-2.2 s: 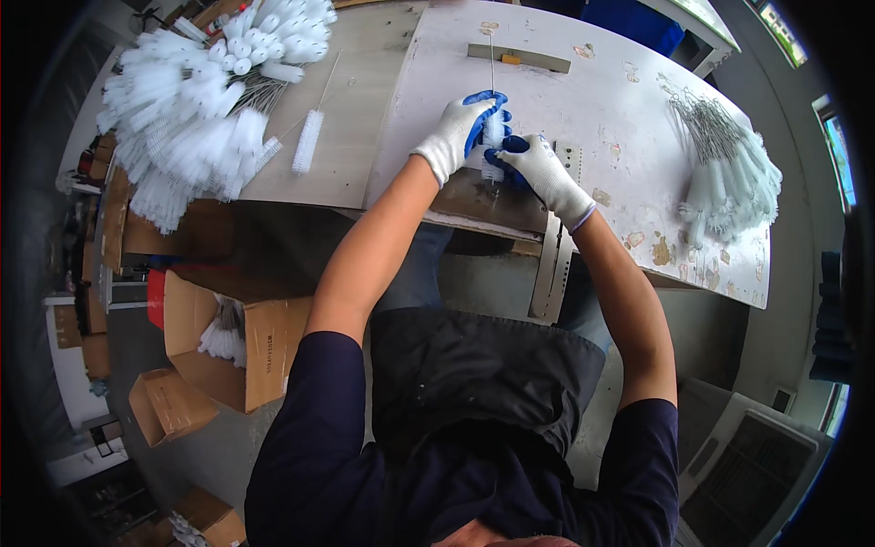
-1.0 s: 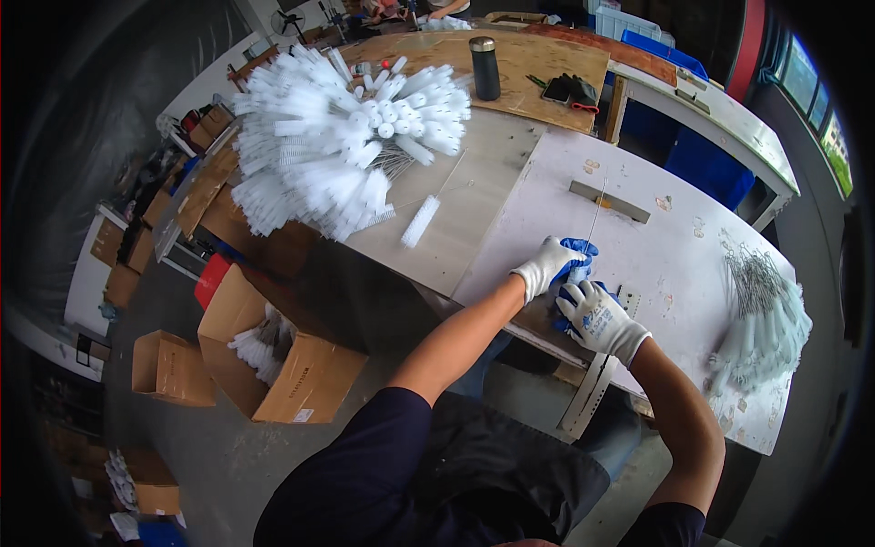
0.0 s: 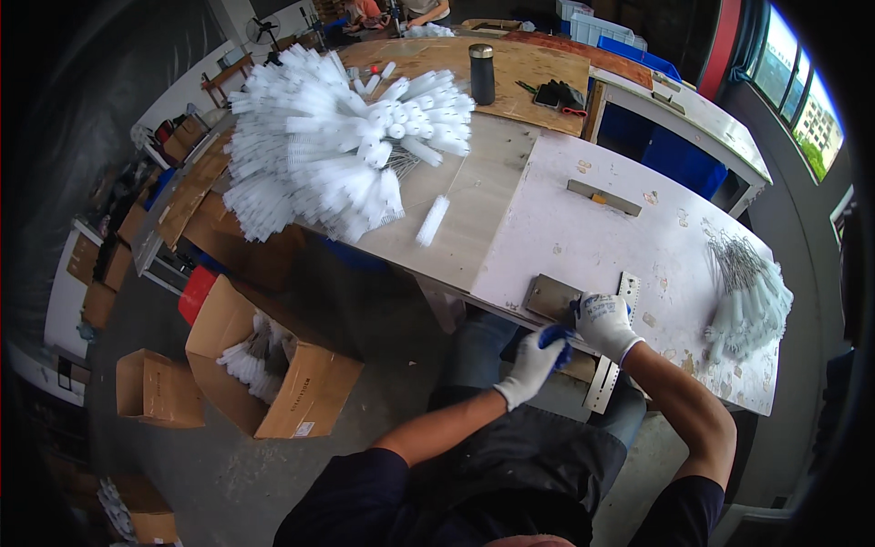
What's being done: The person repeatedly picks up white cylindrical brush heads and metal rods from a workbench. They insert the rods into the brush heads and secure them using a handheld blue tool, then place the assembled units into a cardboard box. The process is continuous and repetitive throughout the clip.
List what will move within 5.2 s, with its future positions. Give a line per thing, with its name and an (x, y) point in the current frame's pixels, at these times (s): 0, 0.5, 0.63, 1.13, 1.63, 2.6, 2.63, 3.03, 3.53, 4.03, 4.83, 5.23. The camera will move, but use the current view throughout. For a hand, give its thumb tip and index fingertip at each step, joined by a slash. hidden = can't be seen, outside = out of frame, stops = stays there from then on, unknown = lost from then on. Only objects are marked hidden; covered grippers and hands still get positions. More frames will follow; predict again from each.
white bristle brush with wire stem: (569, 332) (589, 356) (574, 353) (556, 324) (535, 297) (570, 276) (562, 274) (557, 272) (556, 268) (647, 264) hidden hidden
white bristle brush with wire stem: (433, 219) (433, 219) (433, 219) (433, 219) (433, 219) (433, 219) (433, 219) (435, 212) (526, 225) (524, 231) (532, 245) (578, 256)
left hand: (563, 336)/(569, 330) (586, 339)/(592, 348) (575, 334)/(578, 350) (542, 329)/(539, 340) (503, 302)/(510, 289) (573, 236)/(576, 237) (564, 233)/(563, 234) (443, 215)/(433, 198) (526, 221)/(526, 223) (531, 232)/(515, 216) (534, 232)/(532, 227) (572, 237)/(581, 238)
right hand: (583, 312)/(590, 313) (582, 304)/(590, 312) (582, 304)/(593, 316) (572, 331)/(585, 313) (562, 316)/(576, 309) (563, 302)/(577, 300) (561, 301)/(575, 299) (561, 307)/(577, 301) (562, 308)/(575, 301) (646, 300)/(655, 296) (704, 302)/(709, 298) (572, 286)/(577, 285)

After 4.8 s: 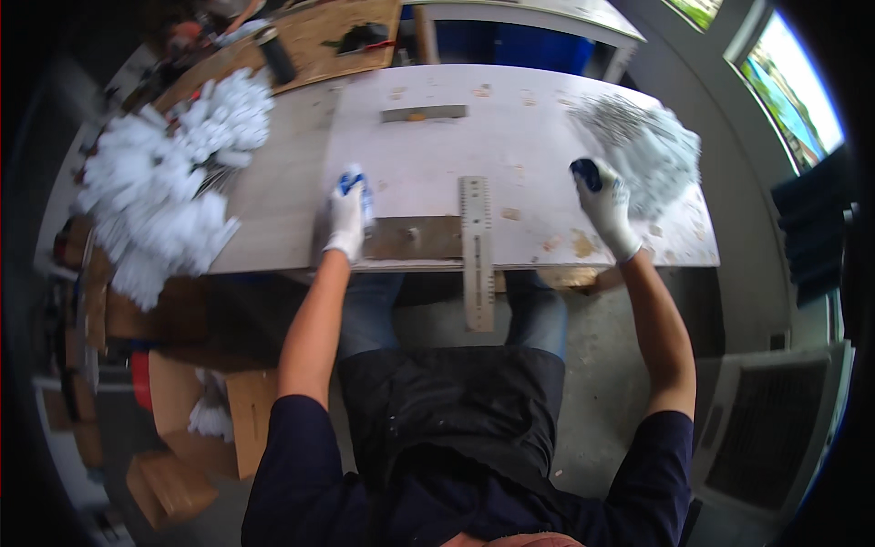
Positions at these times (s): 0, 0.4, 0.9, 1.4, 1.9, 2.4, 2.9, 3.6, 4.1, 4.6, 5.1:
white bristle brush with wire stem: (360, 194) (395, 186) (401, 188) (407, 194) (410, 189) (419, 199) (445, 272) (410, 259) (400, 258) (379, 254) (396, 225)
left hand: (362, 180)/(362, 175) (391, 169)/(405, 165) (397, 160)/(413, 159) (412, 171)/(422, 164) (419, 177)/(423, 169) (427, 173)/(432, 169) (461, 262)/(472, 262) (407, 276)/(417, 290) (385, 278)/(388, 273) (362, 266)/(370, 260) (374, 192)/(383, 183)
right hand: (575, 174)/(580, 168) (408, 217)/(419, 212) (417, 208)/(419, 210) (427, 211)/(429, 211) (432, 236)/(410, 219) (431, 237)/(435, 230) (427, 231)/(444, 233) (426, 260)/(440, 244) (435, 254)/(443, 240) (426, 251)/(438, 236) (428, 250)/(439, 237)

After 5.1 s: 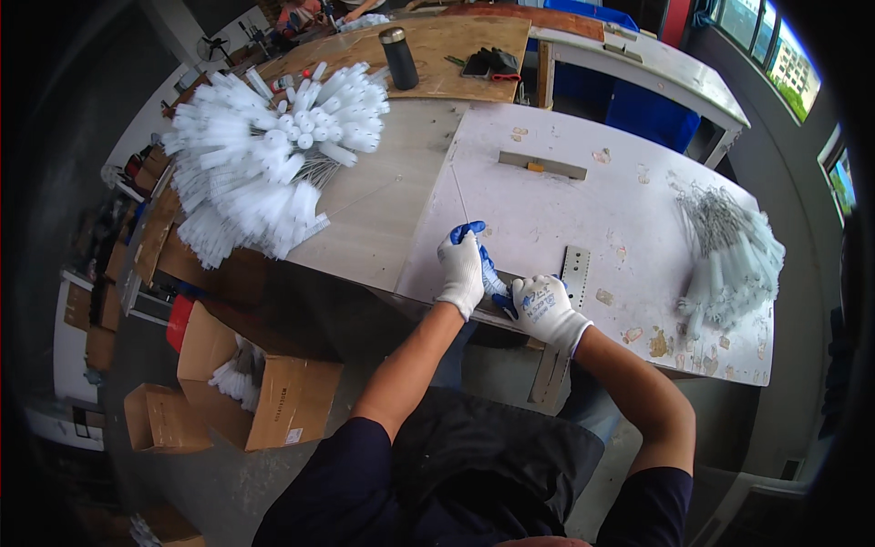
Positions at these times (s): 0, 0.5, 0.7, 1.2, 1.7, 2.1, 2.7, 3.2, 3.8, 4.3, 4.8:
white bristle brush with wire stem: (488, 276) (498, 254) (500, 253) (492, 258) (484, 256) (502, 250) (715, 245) hidden hidden hidden hidden
white bristle brush with wire stem: (313, 226) (313, 226) (313, 226) (316, 233) (467, 265) (472, 266) (467, 271) (468, 274) (484, 249) (503, 261) (509, 260)
left hand: (472, 233)/(483, 227) (498, 216)/(504, 219) (422, 210)/(421, 201) (333, 222)/(335, 211) (453, 222)/(462, 214) (462, 227)/(468, 216) (455, 227)/(463, 217) (455, 229)/(464, 219) (479, 208)/(488, 201) (504, 203)/(512, 200) (518, 205)/(527, 200)
right hand: (510, 306)/(524, 295) (497, 292)/(517, 289) (504, 291)/(523, 287) (496, 291)/(514, 286) (499, 292)/(515, 280) (509, 288)/(521, 272) (722, 282)/(733, 261) (761, 258)/(776, 246) (493, 268)/(508, 271) (511, 258)/(523, 260) (517, 262)/(526, 259)

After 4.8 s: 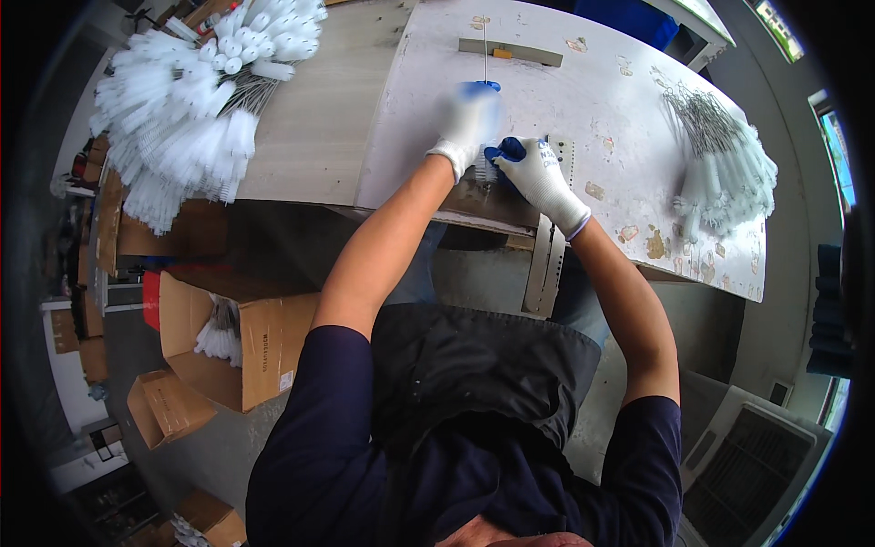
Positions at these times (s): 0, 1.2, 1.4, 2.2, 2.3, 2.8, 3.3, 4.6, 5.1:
white bristle brush with wire stem: (485, 153) (476, 184) (486, 226) (482, 212) (481, 214) (460, 209) (442, 180) (478, 142) (476, 144)
left hand: (490, 94)/(499, 88) (463, 147)/(467, 132) (481, 233)/(491, 224) (463, 228)/(466, 250) (458, 231)/(462, 248) (436, 228)/(436, 205) (403, 166)/(407, 151) (309, 102)/(303, 94) (250, 121)/(247, 120)
right hand: (494, 155)/(503, 152) (502, 196)/(509, 192) (497, 195)/(505, 195) (500, 216)/(515, 195) (510, 215)/(515, 190) (497, 213)/(511, 196) (483, 202)/(500, 189) (480, 187)/(498, 171) (481, 188)/(499, 173)

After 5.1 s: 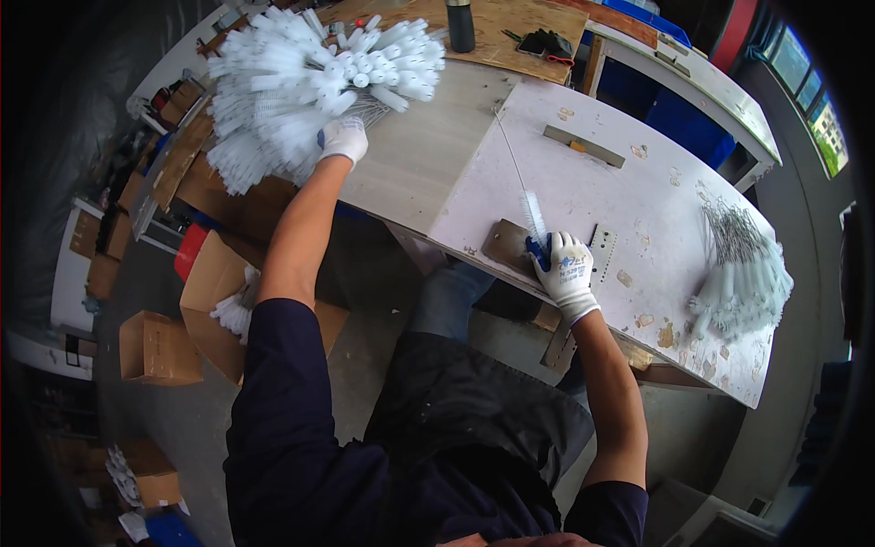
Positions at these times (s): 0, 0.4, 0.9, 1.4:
white bristle brush with wire stem: (533, 215) (530, 212) (619, 221) (746, 281)
white bristle brush with wire stem: (332, 148) (387, 201) (479, 219) (479, 223)
left hand: (349, 132)/(345, 130) (404, 170)/(404, 173) (483, 186)/(485, 179) (481, 186)/(483, 178)
right hand: (528, 253)/(546, 244) (524, 245)/(541, 241) (621, 254)/(630, 252) (744, 295)/(760, 287)

